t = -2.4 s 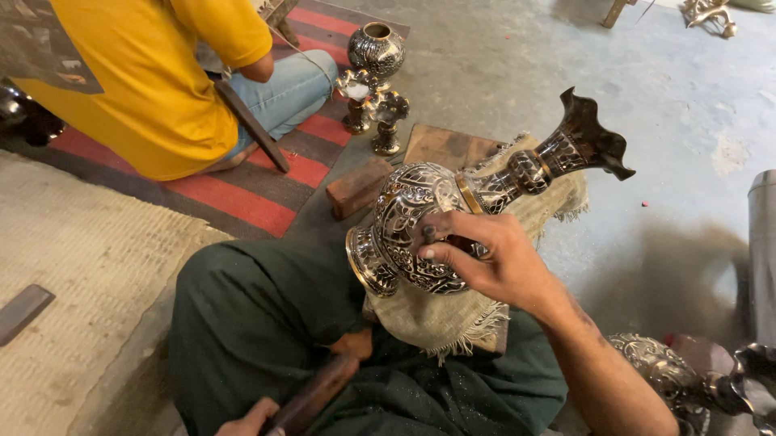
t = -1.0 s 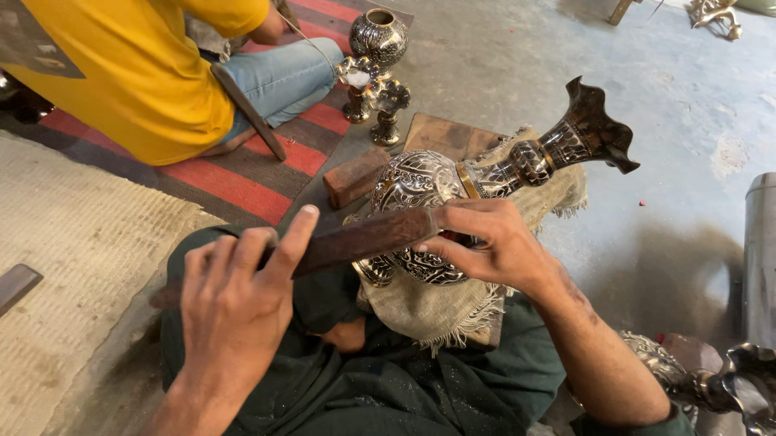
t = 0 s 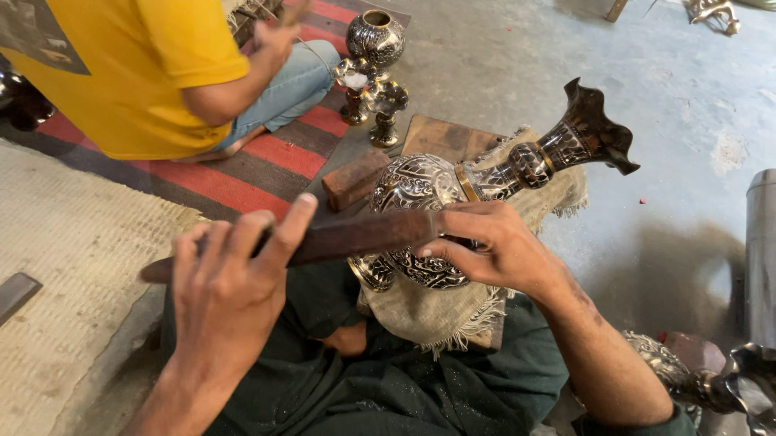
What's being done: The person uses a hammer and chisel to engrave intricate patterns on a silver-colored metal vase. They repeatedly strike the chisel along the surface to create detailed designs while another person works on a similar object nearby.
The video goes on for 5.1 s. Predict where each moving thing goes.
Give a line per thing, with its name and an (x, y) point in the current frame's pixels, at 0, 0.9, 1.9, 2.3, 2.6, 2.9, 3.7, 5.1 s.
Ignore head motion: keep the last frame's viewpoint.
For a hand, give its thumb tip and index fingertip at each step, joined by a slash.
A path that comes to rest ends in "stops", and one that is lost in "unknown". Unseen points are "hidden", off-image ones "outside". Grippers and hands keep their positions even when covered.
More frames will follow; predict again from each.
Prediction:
dark wooden mallet stick: (306, 245) (300, 235) (312, 208) (326, 223) (315, 222) (325, 220) (324, 187) (331, 191)
small metal chisel: (434, 235) (417, 231) (424, 223) (433, 221) (437, 218) (441, 218) (436, 206) (435, 202)
left hand: (280, 250)/(296, 196) (293, 243)/(292, 184) (300, 258)/(291, 178) (297, 252)/(312, 177) (297, 245)/(311, 173) (295, 241)/(313, 174) (305, 227)/(311, 147) (300, 227)/(312, 141)
right hand: (426, 253)/(425, 244) (425, 246)/(416, 227) (426, 237)/(417, 213) (426, 236)/(417, 222) (428, 236)/(418, 218) (429, 238)/(419, 216) (433, 221)/(424, 200) (436, 216)/(428, 194)

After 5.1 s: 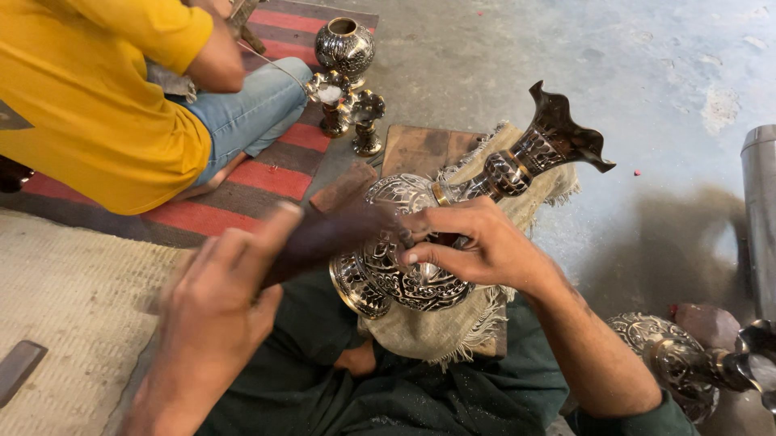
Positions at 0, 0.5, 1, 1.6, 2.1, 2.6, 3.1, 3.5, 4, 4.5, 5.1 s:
dark wooden mallet stick: (301, 248) (306, 248) (294, 249) (306, 238) (257, 232) (301, 240) (307, 225) (309, 221) (309, 206) (302, 215) (289, 178)
small metal chisel: (407, 243) (409, 243) (411, 241) (411, 239) (405, 237) (412, 223) (414, 227) (413, 227) (413, 224) (413, 223) (419, 212)
left hand: (275, 287)/(271, 205) (277, 271)/(288, 207) (272, 264)/(287, 202) (282, 261)/(294, 194) (277, 258)/(267, 185) (291, 286)/(277, 210) (284, 260)/(287, 180) (285, 257)/(294, 176) (287, 250)/(293, 173) (288, 240)/(294, 167) (286, 234)/(282, 146)
right hand: (410, 258)/(400, 235) (410, 259)/(405, 244) (411, 259)/(399, 241) (416, 253)/(406, 236) (413, 250)/(398, 228) (416, 239)/(405, 220) (413, 241)/(406, 221) (414, 242)/(410, 227) (415, 242)/(407, 226) (416, 238)/(404, 221) (419, 225)/(406, 206)

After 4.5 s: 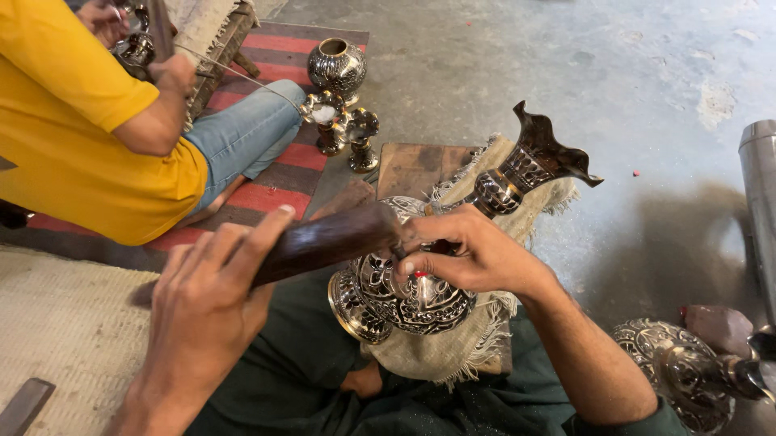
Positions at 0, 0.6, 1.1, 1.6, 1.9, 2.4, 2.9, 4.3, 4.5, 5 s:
dark wooden mallet stick: (289, 252) (273, 218) (268, 246) (201, 332) (202, 329) (205, 325) (183, 345) (287, 232) (288, 199) (298, 226)
small metal chisel: (400, 253) (405, 242) (424, 222) hidden hidden hidden (474, 224) (414, 233) stops
left hand: (277, 277)/(277, 207) (274, 272)/(263, 189) (249, 290)/(249, 217) (222, 350)/(199, 304) (225, 349)/(196, 306) (224, 346)/(199, 305) (226, 362)/(195, 328) (278, 276)/(284, 183) (288, 269)/(277, 173) (280, 263)/(307, 172)
right hand: (404, 269)/(391, 251) (406, 255)/(392, 236) (431, 232)/(427, 236) outside outside/(439, 434) (426, 423)/(411, 388) (473, 237)/(468, 230) (410, 249)/(404, 227) (411, 252)/(402, 230) (409, 255)/(408, 240)

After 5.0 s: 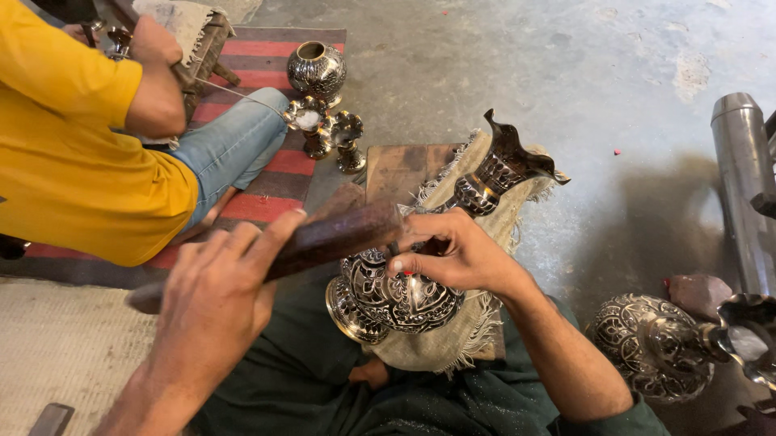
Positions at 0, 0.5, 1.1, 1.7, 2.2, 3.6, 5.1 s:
dark wooden mallet stick: (289, 253) (292, 233) (289, 226) (280, 212) (275, 234) (302, 224) (296, 221)
small metal chisel: (395, 251) (392, 251) (391, 248) (389, 245) (388, 240) stops
left hand: (276, 287)/(292, 205) (271, 277)/(292, 207) (275, 273)/(289, 203) (273, 260)/(282, 193) (272, 262)/(279, 185) (284, 263)/(294, 189) (278, 246)/(283, 182)
right hand: (394, 268)/(391, 253) (394, 268)/(391, 259) (393, 266)/(385, 255) (392, 260)/(387, 257) (386, 257)/(384, 250) (392, 250)/(388, 237) (394, 252)/(387, 246)

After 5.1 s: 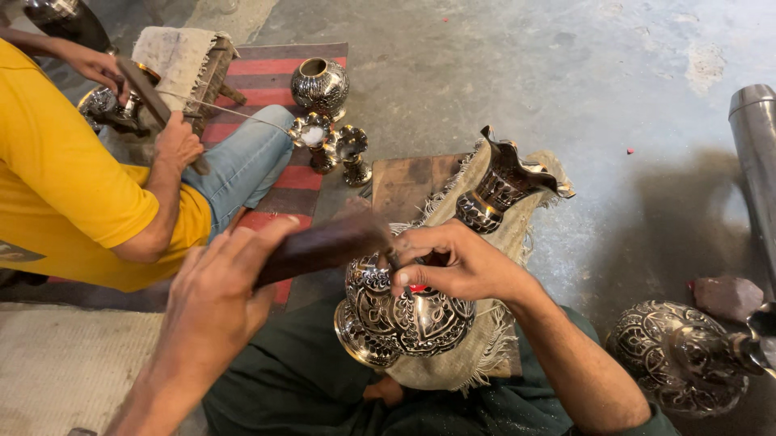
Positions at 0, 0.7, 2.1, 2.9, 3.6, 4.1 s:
dark wooden mallet stick: (297, 254) (292, 246) hidden hidden hidden outside
small metal chisel: (394, 264) (398, 257) (480, 255) (528, 278) (562, 295) (423, 307)
left hand: (281, 280)/(282, 217) (283, 279)/(285, 211) (315, 408)/(315, 392) (344, 307)/(365, 301) (323, 335)/(351, 344) outside
right hand: (398, 282)/(390, 275) (397, 270)/(395, 271) (459, 244)/(477, 244) (520, 278)/(519, 278) (563, 289)/(550, 269) (429, 331)/(428, 322)

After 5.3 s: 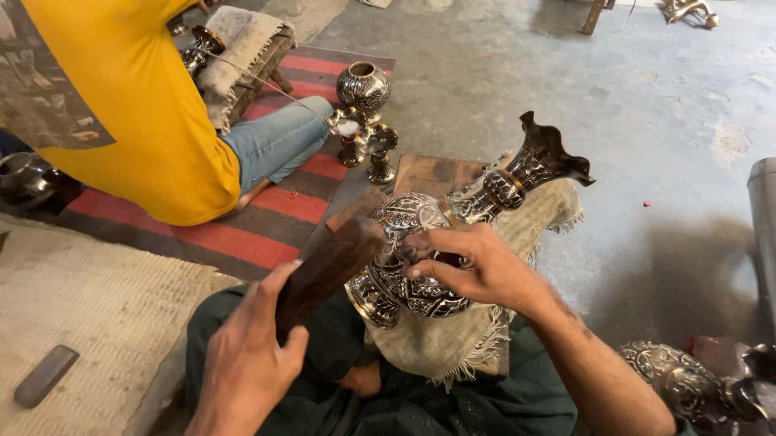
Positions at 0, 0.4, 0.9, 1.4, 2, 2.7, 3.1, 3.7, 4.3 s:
dark wooden mallet stick: (318, 279) (327, 271) (310, 275) (322, 261) (317, 252) (305, 250) (310, 252) (297, 234) (313, 242)
small metal chisel: (411, 257) (419, 258) (420, 258) (424, 257) (421, 252) (416, 248) (418, 239) stops
left hand: (299, 330)/(285, 261) (303, 311)/(308, 237) (289, 294)/(305, 231) (295, 279)/(312, 221) (299, 278)/(310, 209) (294, 272)/(305, 205) (291, 295)/(290, 217) (306, 278)/(284, 205) (299, 267)/(307, 196)
right hand: (416, 270)/(404, 245) (415, 274)/(412, 259) (415, 275)/(414, 264) (417, 274)/(427, 268) (417, 270)/(417, 260) (416, 261)/(407, 243) (417, 252)/(408, 242) (421, 251)/(408, 229) (417, 253)/(407, 235)

